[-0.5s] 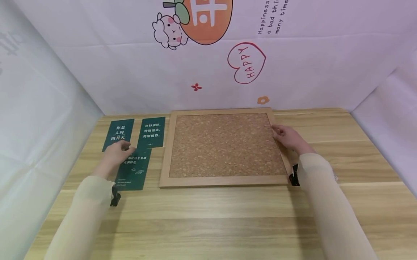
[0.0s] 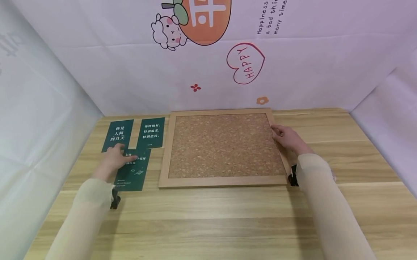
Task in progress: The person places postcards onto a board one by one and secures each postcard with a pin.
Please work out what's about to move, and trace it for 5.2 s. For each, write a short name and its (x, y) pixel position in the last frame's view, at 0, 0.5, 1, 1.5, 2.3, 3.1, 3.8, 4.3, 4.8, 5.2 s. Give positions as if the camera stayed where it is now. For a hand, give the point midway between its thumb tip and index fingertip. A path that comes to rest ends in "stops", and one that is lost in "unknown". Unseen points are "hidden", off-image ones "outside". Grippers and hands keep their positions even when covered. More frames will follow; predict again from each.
dark green postcard with white text and planet drawings: (132, 170) (134, 170) (134, 168) (136, 164) (141, 153) (169, 148) (183, 148) stops
left hand: (132, 151) (133, 152) (134, 150) (134, 142) (136, 131) (163, 128) (180, 133) (181, 136) stops

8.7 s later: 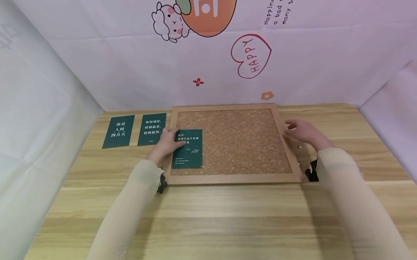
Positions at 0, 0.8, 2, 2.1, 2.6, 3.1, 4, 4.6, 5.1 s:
small metal thumbtack: hidden (315, 165) (314, 166) (313, 166) (312, 163) (313, 161) (300, 143) (285, 136) (271, 131)
right hand: (289, 126) (309, 148) (316, 165) (316, 165) (315, 163) (316, 163) (305, 144) (290, 136) (275, 133)

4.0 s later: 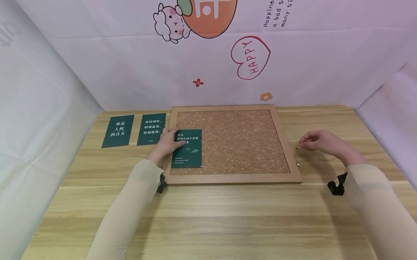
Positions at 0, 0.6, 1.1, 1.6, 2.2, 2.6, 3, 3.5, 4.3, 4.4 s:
small metal thumbtack: (298, 144) (283, 136) (270, 132) (254, 127) (228, 123) (211, 125) (199, 126) (191, 128) (188, 131) (187, 131)
right hand: (303, 144) (288, 137) (274, 134) (258, 128) (234, 124) (216, 125) (204, 125) (195, 127) (191, 131) (191, 131)

